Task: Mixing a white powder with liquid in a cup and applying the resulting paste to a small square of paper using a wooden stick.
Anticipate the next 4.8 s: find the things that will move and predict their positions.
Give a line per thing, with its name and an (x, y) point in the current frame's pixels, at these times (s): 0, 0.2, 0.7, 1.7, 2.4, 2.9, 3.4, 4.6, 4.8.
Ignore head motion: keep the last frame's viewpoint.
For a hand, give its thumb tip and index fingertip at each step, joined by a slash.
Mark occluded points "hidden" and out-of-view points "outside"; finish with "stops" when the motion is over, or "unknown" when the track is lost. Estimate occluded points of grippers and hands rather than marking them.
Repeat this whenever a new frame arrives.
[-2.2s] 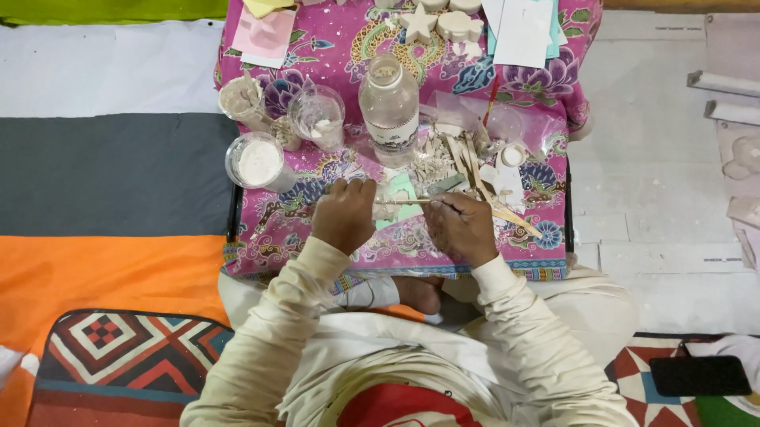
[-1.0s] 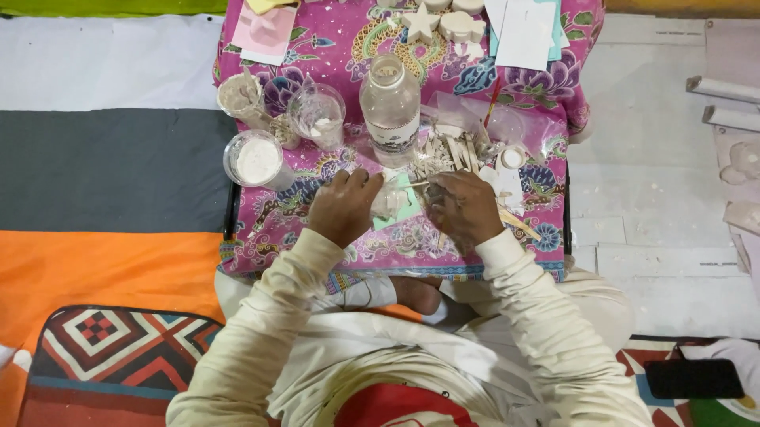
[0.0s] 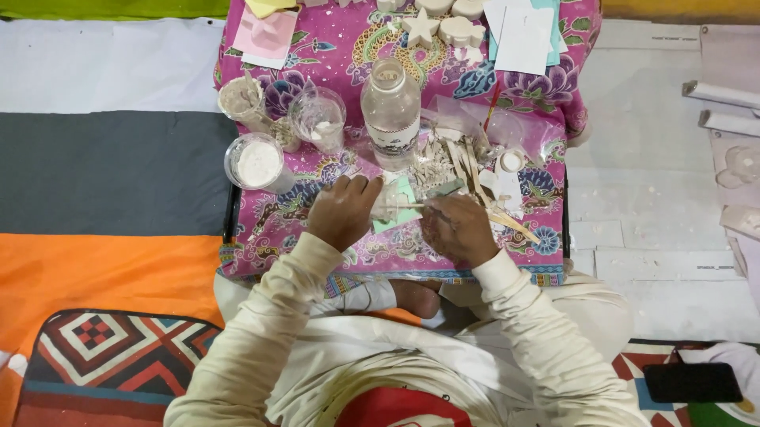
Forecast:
wooden stirring stick: (408, 205) (400, 219) (404, 216) (405, 191) (412, 201) (407, 196) (403, 200) (403, 225) (402, 222)
left hand: (362, 195)/(376, 181) (364, 197)/(377, 182) (363, 202)/(373, 185) (359, 197)/(375, 181) (357, 196)/(370, 184) (355, 199)/(366, 188) stops
right hand: (437, 210)/(425, 206) (424, 223)/(412, 222) (430, 219)/(416, 215) (422, 194)/(413, 187) (437, 202)/(425, 195) (432, 197)/(420, 194) (423, 213)/(416, 193) (425, 233)/(410, 225) (430, 231)/(416, 223)

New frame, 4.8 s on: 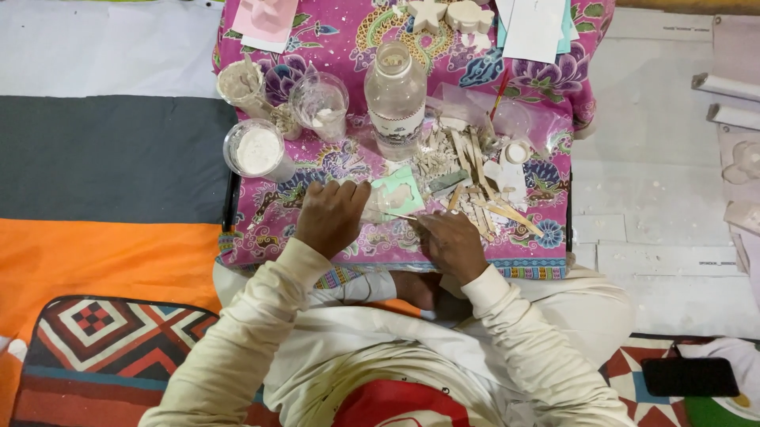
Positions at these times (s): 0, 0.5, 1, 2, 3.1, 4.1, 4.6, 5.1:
small clear plastic cup of beige paste: (370, 203) (371, 206) (369, 205) (379, 197) (384, 200) (388, 188) stops
wooden stirring stick: (404, 216) (403, 203) (404, 211) (398, 215) (407, 186) (411, 173) (403, 209) (414, 199)
left hand: (354, 196)/(363, 183) (354, 198)/(362, 187) (352, 196)/(360, 188) (357, 192)/(368, 175) (370, 189)/(378, 173) (376, 172)/(379, 168) stops
right hand: (432, 225)/(418, 217) (425, 212)/(421, 201) (440, 214)/(427, 207) (423, 219)/(411, 213) (420, 198)/(416, 185) (426, 179)/(414, 177) (422, 219)/(414, 215) (430, 206)/(421, 201)

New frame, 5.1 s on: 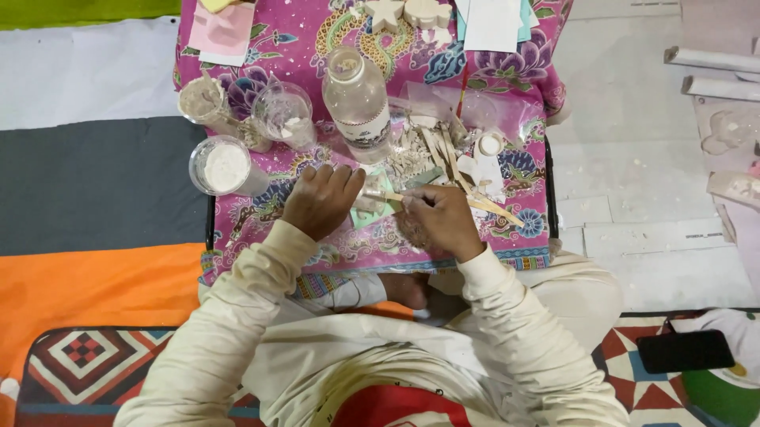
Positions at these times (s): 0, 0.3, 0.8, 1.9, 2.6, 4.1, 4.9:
small clear plastic cup of beige paste: (367, 193) (367, 191) (368, 187) (370, 188) (364, 191) (352, 192) (345, 186)
wooden stirring stick: (392, 196) (395, 189) (394, 186) (393, 213) (391, 209) (398, 194) (394, 180)
left hand: (353, 172)/(356, 168) (354, 168)/(356, 166) (356, 164)/(359, 163) (355, 168)/(357, 165) (345, 174)/(353, 167) (337, 179)/(340, 167) (359, 194)/(330, 170)
right hand: (409, 201)/(400, 197) (419, 193)/(411, 189) (419, 188)/(409, 186) (417, 226)/(408, 221) (421, 216)/(411, 212) (431, 191)/(420, 191) (415, 187)/(408, 187)

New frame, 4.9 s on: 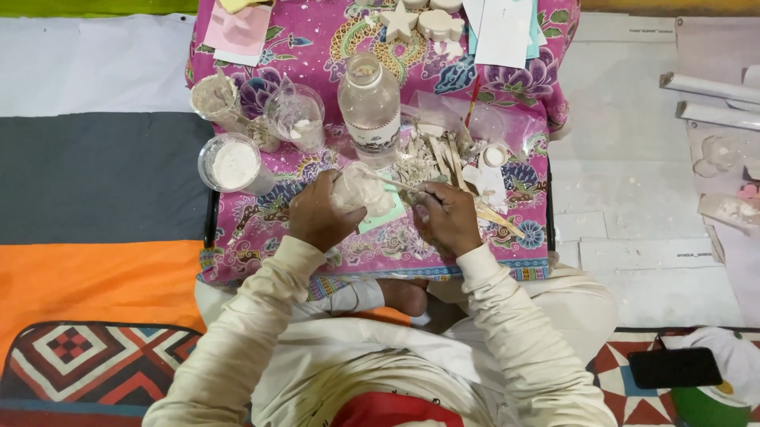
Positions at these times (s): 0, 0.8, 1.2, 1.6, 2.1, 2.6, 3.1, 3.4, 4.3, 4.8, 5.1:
small clear plastic cup of beige paste: (354, 190) (330, 186) (311, 188) (300, 171) stops
wooden stirring stick: (401, 186) (400, 201) (399, 207) (398, 203) (400, 205) (396, 192) (351, 187) (309, 167) (318, 175) stops
left hand: (365, 198)/(339, 174) (342, 196)/(312, 175) (341, 187)/(302, 178) (334, 179)/(294, 172) (333, 208)/(294, 194) (347, 205)/(350, 209) (339, 212)/(344, 211) (338, 214)/(341, 210) (346, 216)/(353, 222) (353, 226)/(355, 225) (355, 228)/(357, 228)
right hand: (421, 195)/(414, 194) (427, 212)/(424, 205) (434, 220)/(428, 208) (437, 222)/(429, 210) (436, 221)/(428, 212) (423, 209)/(418, 207) (382, 196)/(375, 189) (339, 157)/(326, 154) (412, 187)/(407, 187) (398, 169)/(396, 167) (391, 174)/(389, 171)

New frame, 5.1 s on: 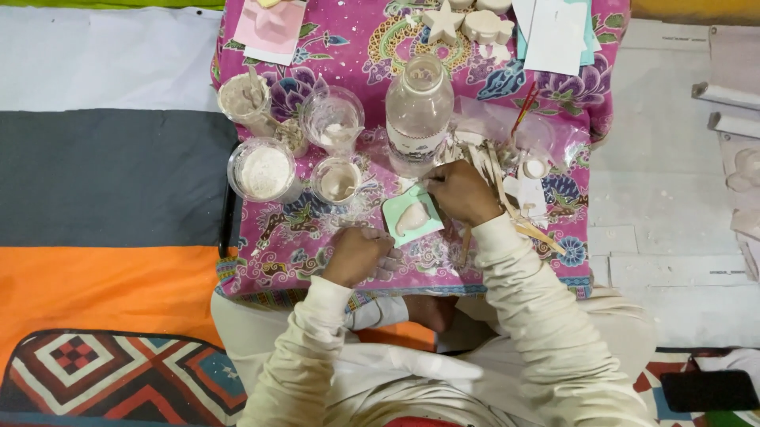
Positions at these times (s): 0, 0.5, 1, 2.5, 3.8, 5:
left hand: (389, 243)/(389, 241) (388, 242)/(388, 240) (383, 230)/(385, 228) (380, 229)/(383, 228) (380, 227)/(377, 225) (382, 234)/(386, 235)
right hand: (432, 188)/(427, 184) (442, 200)/(438, 194) (444, 209)/(442, 199) (449, 211)/(453, 194) (451, 218)/(455, 200) (445, 212)/(443, 217)

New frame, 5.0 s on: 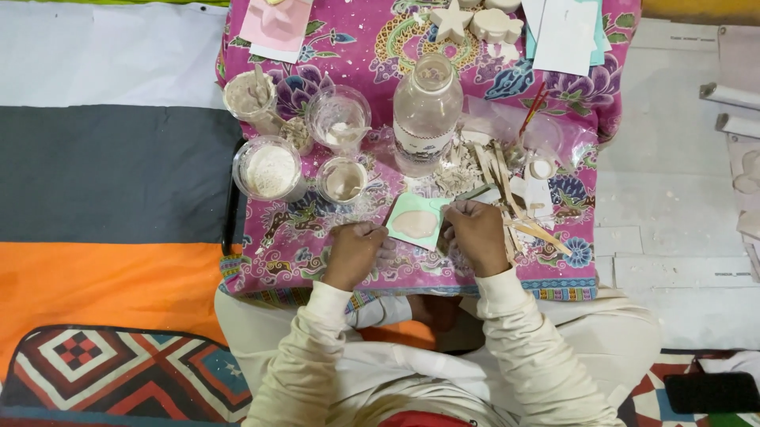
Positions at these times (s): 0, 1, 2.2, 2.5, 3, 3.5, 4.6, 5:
wooden stirring stick: (366, 186) (366, 186) (366, 186) (366, 186) (366, 186) (366, 186) (354, 179) (370, 201)
mint green square paper mold: (417, 221) (426, 224) (424, 227) (421, 229) (405, 236) (396, 241) (366, 241) (362, 239)
left hand: (384, 232)/(388, 233) (377, 211)/(383, 225) (393, 225)/(404, 220) (387, 236)/(400, 227) (385, 246)/(384, 223) (370, 251)/(376, 232) (343, 251)/(348, 229) (338, 248)/(345, 227)
right hand: (448, 211)/(445, 215) (464, 210)/(459, 216) (461, 219)/(457, 225) (459, 219)/(456, 224) (445, 226)/(443, 234) (449, 213)/(448, 227) (385, 175)/(378, 167) (411, 190)/(399, 183)

